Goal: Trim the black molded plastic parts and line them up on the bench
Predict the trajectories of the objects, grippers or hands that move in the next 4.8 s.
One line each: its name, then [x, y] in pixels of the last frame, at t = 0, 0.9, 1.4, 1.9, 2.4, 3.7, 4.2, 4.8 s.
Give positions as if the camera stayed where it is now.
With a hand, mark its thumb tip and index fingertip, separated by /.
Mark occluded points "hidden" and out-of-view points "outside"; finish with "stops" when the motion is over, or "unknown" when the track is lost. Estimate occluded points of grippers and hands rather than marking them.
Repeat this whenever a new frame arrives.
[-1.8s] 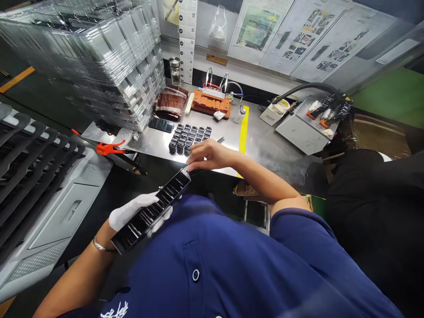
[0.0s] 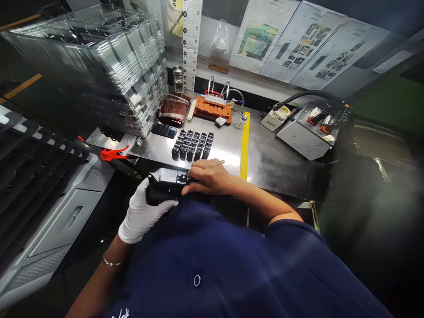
black molded plastic part: [167, 187] [157, 194] [168, 206] [162, 194] [168, 200] [151, 178] [157, 181] [153, 183]
thin metal trimming knife: [202, 170] [206, 176] [206, 173] [197, 183] [194, 178] [189, 171] [186, 168] [187, 171]
left hand: [174, 199]/[154, 176] [163, 200]/[150, 186] [163, 209]/[163, 195] [166, 202]/[159, 184] [165, 203]/[168, 185] [154, 175]/[155, 170] [156, 184]/[157, 174] [154, 186]/[155, 171]
right hand: [181, 196]/[198, 183] [189, 183]/[195, 186] [187, 178]/[197, 183] [190, 203]/[202, 190] [182, 214]/[192, 190] [176, 175]/[184, 179] [184, 169]/[176, 164] [179, 171]/[181, 173]

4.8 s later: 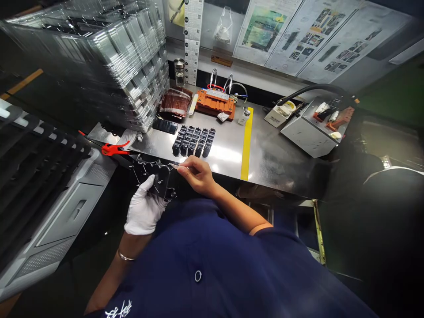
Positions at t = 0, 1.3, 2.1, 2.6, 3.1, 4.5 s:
black molded plastic part: [152, 178] [154, 182] [157, 180] [162, 188] [160, 177] [136, 177]
thin metal trimming knife: [185, 167] [193, 201] [193, 185] [205, 162] [204, 156] [185, 179]
left hand: [153, 182]/[154, 167] [160, 196]/[161, 172] [160, 185]/[161, 168] [158, 178]/[180, 175] [155, 183]/[160, 189] [144, 184]/[136, 165]
right hand: [177, 167]/[180, 169] [188, 226]/[202, 204] [182, 202]/[195, 188] [191, 175]/[191, 164] [190, 164]/[191, 154] [183, 182]/[185, 181]

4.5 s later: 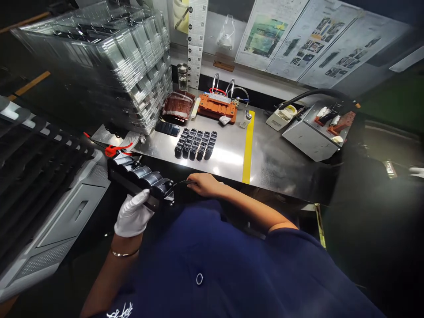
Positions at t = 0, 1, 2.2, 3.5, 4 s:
black molded plastic part: [140, 179] [152, 177] [172, 194] [164, 182] [160, 183]
thin metal trimming knife: [187, 181] [192, 179] [207, 167] [188, 174] [192, 177]
left hand: [148, 186]/[140, 167] [160, 183]/[159, 170] [167, 191]/[169, 183] [150, 185]/[153, 173] [154, 188]/[153, 176]
right hand: [186, 184]/[188, 184] [179, 197]/[191, 184] [192, 185]/[200, 184] [188, 170]/[181, 176] [187, 179]/[184, 181]

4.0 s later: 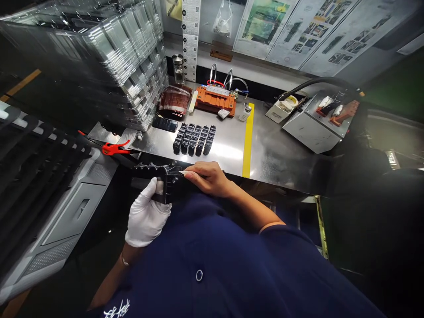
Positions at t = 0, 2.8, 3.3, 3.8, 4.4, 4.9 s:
black molded plastic part: [158, 180] [116, 187] [138, 179] [134, 180] [157, 175] [156, 177]
thin metal trimming knife: [189, 173] [184, 177] [189, 157] [188, 172] [210, 171] [211, 170]
left hand: [152, 185]/[150, 173] [162, 186]/[152, 179] [168, 197]/[162, 182] [167, 189]/[163, 180] [172, 188]/[172, 185] [174, 180]/[173, 186]
right hand: [184, 176]/[182, 177] [177, 177]/[195, 187] [186, 163]/[182, 155] [179, 171]/[184, 178] [191, 192]/[206, 192] [188, 187]/[204, 185]

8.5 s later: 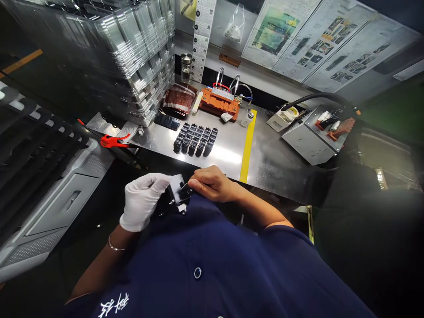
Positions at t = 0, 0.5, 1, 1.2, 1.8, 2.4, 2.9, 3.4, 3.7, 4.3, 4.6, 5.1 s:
black molded plastic part: [175, 196] [178, 199] [174, 193] [175, 193] [175, 193] [175, 189] [174, 189] [176, 187] [176, 189] stops
thin metal trimming knife: [190, 185] [195, 191] [198, 185] [198, 182] [203, 177] [202, 174] [202, 174] [198, 170] [209, 172] [209, 169] [207, 172] [189, 181]
left hand: [172, 177]/[170, 182] [176, 182]/[175, 187] [172, 173]/[169, 181] [172, 172]/[168, 181] [172, 173]/[168, 181] [169, 167]/[170, 176] [168, 165]/[170, 175] [171, 161]/[171, 175] [172, 160]/[172, 175] [171, 160]/[172, 175] [170, 161]/[172, 174] [168, 162]/[170, 177]
right hand: [189, 185]/[195, 192] [194, 214]/[202, 198] [186, 201]/[200, 190] [185, 200]/[199, 188] [185, 201]/[202, 186] [183, 193]/[196, 180] [180, 190]/[197, 180] [194, 172]/[194, 178] [189, 173]/[192, 175] [189, 172]/[192, 171] [188, 172]/[190, 173] [186, 181]/[188, 186]

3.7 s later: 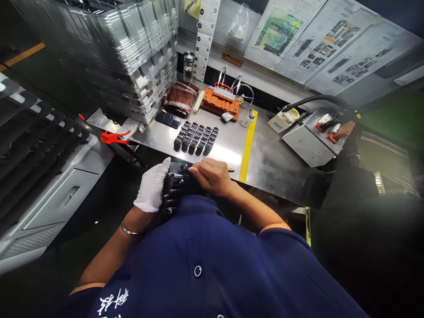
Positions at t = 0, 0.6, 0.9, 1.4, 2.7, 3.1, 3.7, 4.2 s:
black molded plastic part: [176, 185] [175, 185] [175, 185] [173, 187] [203, 177] [212, 167] [222, 142] [223, 141]
thin metal trimming knife: [209, 170] [209, 167] [207, 170] [189, 178] [226, 175] [224, 179] [258, 178] [276, 177]
left hand: [173, 157]/[172, 171] [172, 157]/[172, 172] [171, 158]/[172, 171] [168, 158]/[170, 174] [199, 157]/[194, 167] [208, 144]/[208, 151] [200, 176]/[200, 172] [203, 183]/[202, 181]
right hand: [189, 170]/[192, 173] [189, 169]/[192, 169] [188, 169]/[190, 170] [187, 178]/[188, 183] [210, 195]/[224, 187] [214, 182]/[215, 169] [222, 141]/[223, 141] [256, 165]/[257, 166]

